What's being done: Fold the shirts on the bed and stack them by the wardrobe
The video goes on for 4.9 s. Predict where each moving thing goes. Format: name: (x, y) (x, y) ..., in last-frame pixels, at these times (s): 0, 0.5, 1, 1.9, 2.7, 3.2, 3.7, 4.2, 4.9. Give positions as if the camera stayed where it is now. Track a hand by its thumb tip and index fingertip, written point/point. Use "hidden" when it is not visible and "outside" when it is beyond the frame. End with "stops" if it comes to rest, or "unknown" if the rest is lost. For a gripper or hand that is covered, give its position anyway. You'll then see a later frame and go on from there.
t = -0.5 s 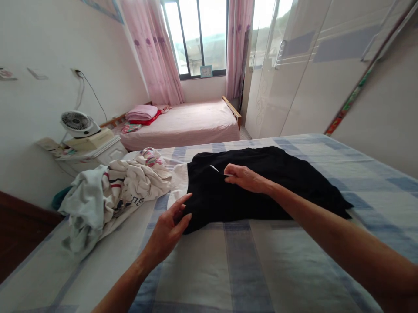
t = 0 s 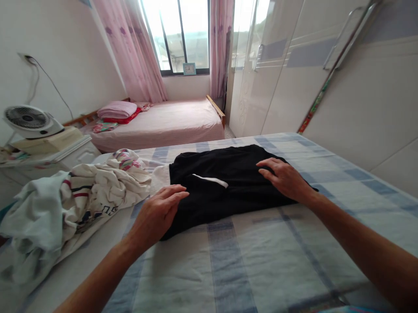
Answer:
black shirt with white collar: (229, 183) (229, 181) (225, 180) (231, 181) (231, 181) (231, 181) (230, 190) (228, 189) (234, 192)
left hand: (179, 201)/(190, 196) (201, 208)/(203, 190) (202, 207)/(202, 189) (203, 207)/(202, 189) (214, 199)/(218, 188) (226, 208)/(224, 189) (178, 158)/(178, 157) (183, 151)/(184, 151) (170, 169)/(169, 170)
right hand: (260, 169)/(256, 167) (292, 186)/(292, 188) (285, 173)/(280, 168) unknown

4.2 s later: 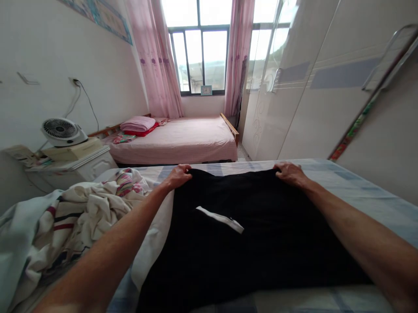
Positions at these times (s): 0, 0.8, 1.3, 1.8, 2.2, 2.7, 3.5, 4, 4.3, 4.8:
black shirt with white collar: (245, 233) (258, 252) (257, 260) (256, 253) (253, 242) (252, 246) (269, 286) (261, 269) (267, 272) (276, 278)
left hand: (192, 176)/(193, 175) (173, 200)/(173, 198) (171, 203)/(173, 200) (172, 189)/(173, 186) (187, 197)/(185, 201) (180, 193)/(176, 198) (208, 224)/(212, 228) (210, 210)/(206, 209) (202, 213)/(208, 207) (206, 222)/(204, 204)
right hand: (279, 172)/(273, 169) (257, 194)/(256, 201) (250, 189)/(252, 185) (304, 190)/(292, 184) (299, 181)/(297, 183) (312, 193)/(305, 183) (268, 217)/(263, 222) (264, 212)/(260, 208) (267, 221)/(261, 212) (296, 203)/(291, 192)

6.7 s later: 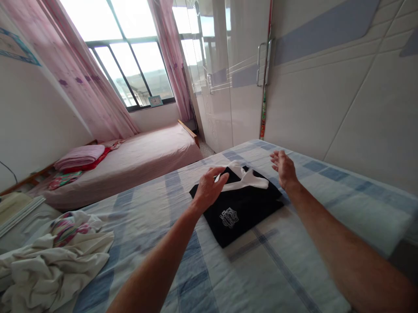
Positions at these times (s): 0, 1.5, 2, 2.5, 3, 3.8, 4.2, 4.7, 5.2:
black shirt with white collar: (240, 200) (231, 202) (234, 194) (214, 158) (186, 219) (193, 222) (195, 221) (193, 219) (189, 225)
left hand: (227, 173)/(228, 169) (193, 202)/(204, 187) (196, 203)/(206, 189) (172, 133)/(173, 134) (148, 258)/(174, 244) (166, 218)/(166, 221) (168, 212)/(167, 213) (159, 205)/(155, 208) (166, 222)/(165, 229)
right hand: (281, 150)/(272, 151) (243, 213)/(239, 199) (225, 214)/(217, 210) (221, 120)/(217, 120) (230, 217)/(215, 213) (205, 193)/(212, 195) (205, 188)/(205, 189) (205, 180)/(206, 182) (165, 207)/(171, 203)

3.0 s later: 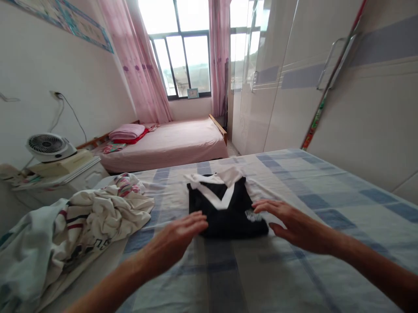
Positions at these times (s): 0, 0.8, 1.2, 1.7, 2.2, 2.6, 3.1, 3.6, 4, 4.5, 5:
black shirt with white collar: (225, 207) (222, 213) (223, 213) (224, 210) (219, 214) (218, 214) (216, 214) (214, 215) (218, 213) (222, 214) (224, 216)
left hand: (190, 229)/(212, 225) (200, 201)/(199, 204) (201, 197)/(200, 197) (196, 188)/(193, 190) (202, 205)/(199, 211) (193, 205)/(194, 212) (197, 207)/(192, 209) (199, 214)/(193, 202) (194, 209)/(198, 200) (211, 203)/(217, 200) (226, 181)/(222, 181)
right hand: (270, 219)/(252, 211) (238, 190)/(243, 193) (237, 184)/(237, 186) (242, 177)/(241, 179) (201, 191)/(206, 189) (205, 183)/(207, 187) (199, 178)/(201, 178) (192, 181)/(193, 180) (221, 173)/(218, 171) (240, 180)/(239, 182) (246, 178)/(243, 175)

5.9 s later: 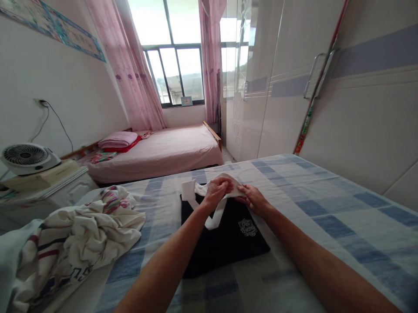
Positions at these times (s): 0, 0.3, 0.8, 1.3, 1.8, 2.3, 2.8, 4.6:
black shirt with white collar: (223, 230) (220, 229) (219, 229) (218, 227) (218, 229) (215, 230) (215, 230) (340, 191)
left hand: (227, 183)/(234, 183) (203, 186)/(207, 181) (219, 176)/(223, 179) (213, 168)/(219, 169) (189, 193)/(190, 183) (201, 221)/(201, 202) (205, 254)/(218, 237) (189, 238)/(192, 227)
right hand: (237, 185)/(235, 186) (236, 185)/(237, 187) (241, 179)/(238, 181) (243, 179)/(237, 183) (227, 196)/(226, 179) (226, 204)/(224, 186) (242, 279)/(238, 286) (358, 201)/(366, 206)

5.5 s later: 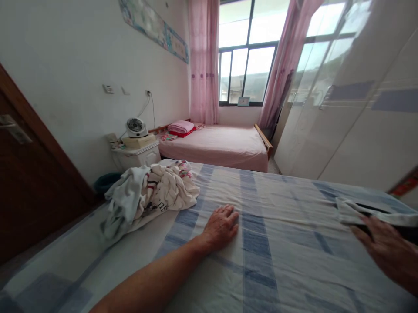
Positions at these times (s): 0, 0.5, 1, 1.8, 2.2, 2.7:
cream shirt with dark lettering: (171, 189) (171, 189) (179, 188) (219, 212) (214, 194) (241, 235)
left hand: (237, 227)/(240, 215) (227, 213)/(224, 209) (175, 176)/(176, 177) (190, 195)/(192, 182) (170, 169)/(176, 163) (204, 186)/(210, 178)

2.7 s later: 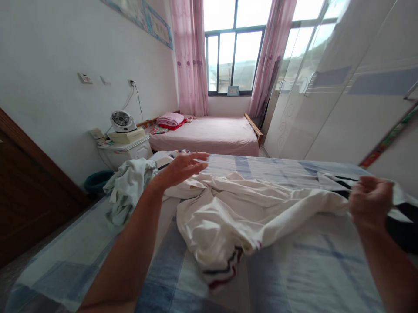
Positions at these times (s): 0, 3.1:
cream shirt with dark lettering: (238, 213) (256, 247)
left hand: (206, 165)/(210, 160) (187, 191)/(183, 196)
right hand: (320, 188)/(314, 181) (392, 223)/(389, 223)

